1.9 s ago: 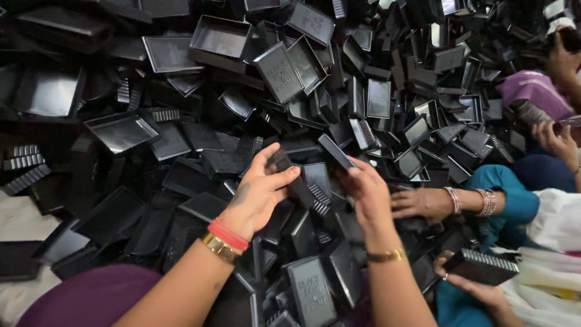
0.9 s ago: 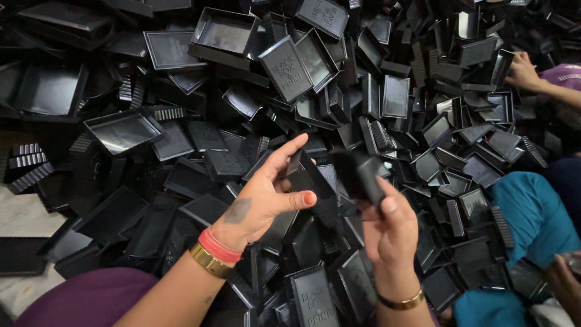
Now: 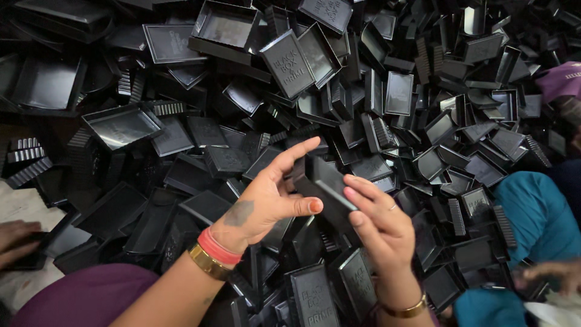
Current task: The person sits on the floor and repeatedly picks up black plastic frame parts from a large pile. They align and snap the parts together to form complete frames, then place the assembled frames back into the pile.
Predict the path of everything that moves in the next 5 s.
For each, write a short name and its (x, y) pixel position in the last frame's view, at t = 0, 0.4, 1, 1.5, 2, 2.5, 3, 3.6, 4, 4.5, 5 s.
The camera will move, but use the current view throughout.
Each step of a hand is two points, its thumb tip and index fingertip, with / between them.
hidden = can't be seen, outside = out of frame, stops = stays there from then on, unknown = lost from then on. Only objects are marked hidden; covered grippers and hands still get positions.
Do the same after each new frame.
black ribbed plastic box half: (304, 182) (364, 227) (397, 253) hidden hidden hidden hidden hidden hidden hidden hidden
black plastic box lid: (331, 193) (366, 211) (392, 239) hidden hidden hidden hidden hidden hidden hidden hidden
black plastic tray half: (319, 55) (319, 55) (319, 55) (319, 55) (311, 158) (246, 133) (320, 185) (299, 177) (280, 228) (244, 263) (244, 263)
black ribbed plastic box half: hidden hidden hidden hidden hidden (369, 164) (350, 178) (324, 200) (291, 227) (245, 267) (245, 267)
left hand: (317, 209)/(315, 145) (353, 269)/(347, 201) (364, 279)/(384, 229) (326, 258)/(336, 201) (333, 181)/(309, 133) (282, 147)/(251, 114) (323, 208)/(331, 169) (317, 185)/(302, 154) (291, 163)/(282, 191) (241, 158)/(250, 144) (254, 148)/(275, 121)
right hand: (354, 216)/(350, 192) (438, 241)/(399, 208) (468, 210)/(408, 222) (325, 129)/(338, 92) (332, 191)/(340, 172) (386, 185)/(390, 158) (356, 203)/(356, 172) (320, 224)/(330, 192) (333, 263)/(315, 210) (323, 164)/(334, 162) (355, 168)/(351, 158)

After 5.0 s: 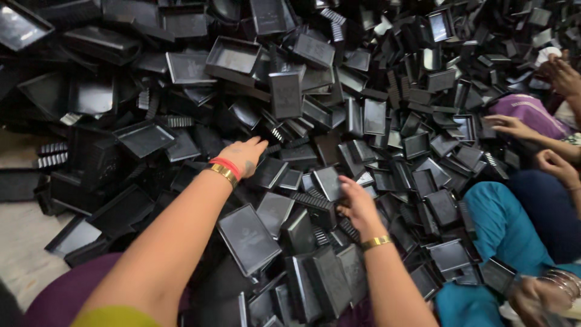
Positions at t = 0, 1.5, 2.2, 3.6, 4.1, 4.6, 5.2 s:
black plastic box lid: hidden (289, 194) (293, 289) hidden hidden hidden hidden
black ribbed plastic box half: (329, 183) (305, 198) (299, 292) hidden hidden hidden hidden
black plastic tray half: hidden hidden hidden (303, 174) (295, 188) (369, 260) hidden
black plastic box lid: hidden hidden hidden (291, 199) (316, 203) (366, 250) hidden
left hand: (250, 163)/(269, 140) (297, 210)/(284, 165) (318, 264)/(309, 246) (282, 179)/(296, 158) (308, 234)/(297, 165) (343, 310)/(340, 239) (318, 237)/(325, 209)
right hand: (341, 181)/(336, 173) (320, 225)/(316, 200) (357, 230)/(323, 241) (294, 235)/(308, 199) (331, 226)/(329, 200) (437, 242)/(386, 229) (332, 168)/(328, 163)

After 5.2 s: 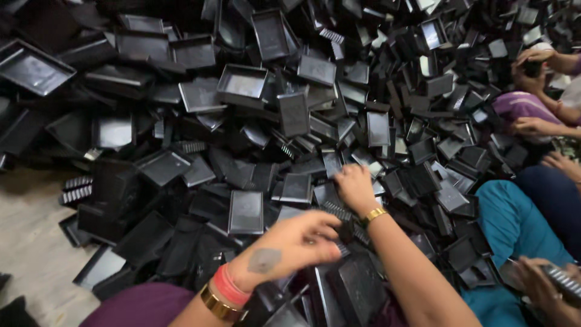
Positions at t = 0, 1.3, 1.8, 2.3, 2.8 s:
black plastic tray half: (333, 163) (295, 189) (305, 197) (363, 242) hidden
black plastic box lid: hidden (336, 176) (343, 208) (365, 241) hidden
left hand: (338, 251)/(341, 222) (315, 208)/(288, 172) (321, 227)/(301, 175) (361, 280)/(340, 234) (304, 326)/(337, 281)
right hand: (340, 179)/(336, 174) (337, 197)/(347, 181) (377, 224)/(363, 203) (411, 230)/(377, 225) (394, 191)/(376, 191)

